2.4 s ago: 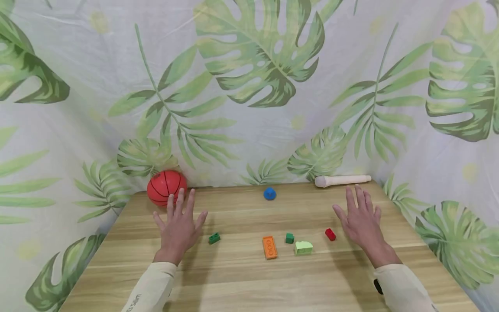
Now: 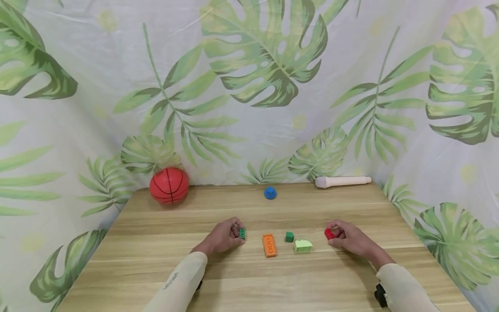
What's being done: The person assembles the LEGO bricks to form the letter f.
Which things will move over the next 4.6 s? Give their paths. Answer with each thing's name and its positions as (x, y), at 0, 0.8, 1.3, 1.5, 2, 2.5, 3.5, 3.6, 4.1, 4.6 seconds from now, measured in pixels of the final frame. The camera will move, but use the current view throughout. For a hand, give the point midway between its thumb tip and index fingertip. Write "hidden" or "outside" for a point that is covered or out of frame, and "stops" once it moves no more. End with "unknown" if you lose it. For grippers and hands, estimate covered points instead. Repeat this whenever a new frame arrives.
small red brick: (330, 233) (329, 234) (329, 234) (328, 234) (327, 231) (275, 221) (243, 231) stops
right hand: (317, 235) (317, 237) (317, 238) (317, 237) (313, 235) (265, 225) (233, 236) (233, 236) (238, 235) (240, 235)

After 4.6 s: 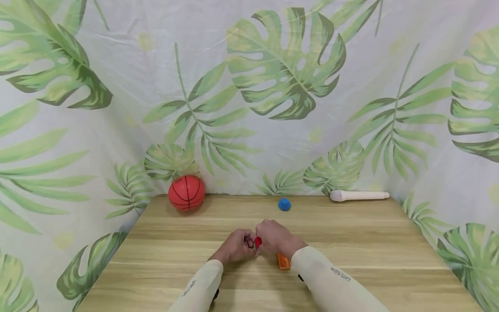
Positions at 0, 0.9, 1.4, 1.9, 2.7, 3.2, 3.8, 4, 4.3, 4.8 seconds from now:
right hand: (254, 243) (247, 246) (252, 247) (260, 241) (287, 246) (268, 255) (281, 253) (282, 251) (282, 256) (281, 255)

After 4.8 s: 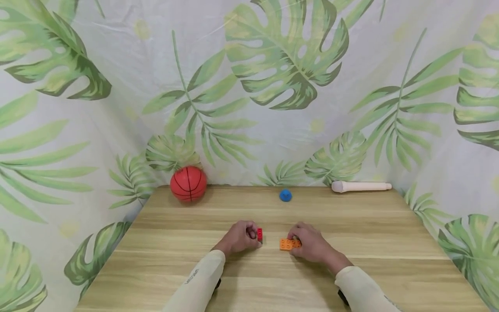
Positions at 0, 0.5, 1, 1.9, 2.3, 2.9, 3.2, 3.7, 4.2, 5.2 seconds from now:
flat orange brick: (290, 244) (276, 229) (260, 229) (263, 232) stops
right hand: (281, 246) (265, 228) (249, 228) (252, 233) (252, 234) (253, 232) (260, 230) (293, 229) (292, 235) (292, 236)

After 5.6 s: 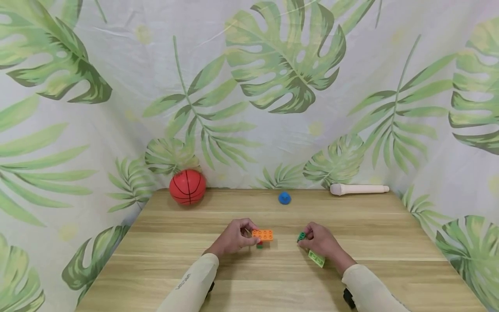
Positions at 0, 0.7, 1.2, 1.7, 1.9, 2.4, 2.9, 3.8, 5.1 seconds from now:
small dark green brick: (302, 236) (293, 231) (271, 224) (261, 229) stops
right hand: (292, 238) (283, 233) (262, 225) (251, 229) (251, 229) (251, 231) (250, 233) (251, 234) (298, 239)

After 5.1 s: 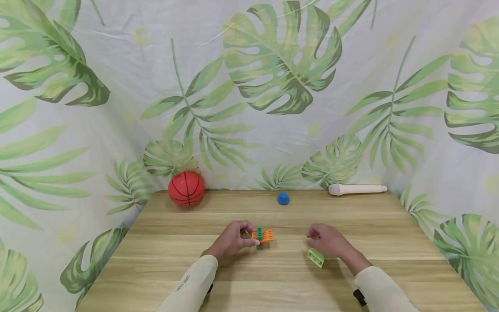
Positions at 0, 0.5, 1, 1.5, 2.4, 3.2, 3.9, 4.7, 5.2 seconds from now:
light green curved brick: (316, 257) (312, 258) (314, 254) (311, 248) (264, 227) stops
right hand: (297, 239) (304, 258) (304, 255) (299, 248) (254, 226) (251, 228) (251, 228) (254, 230) (260, 233)

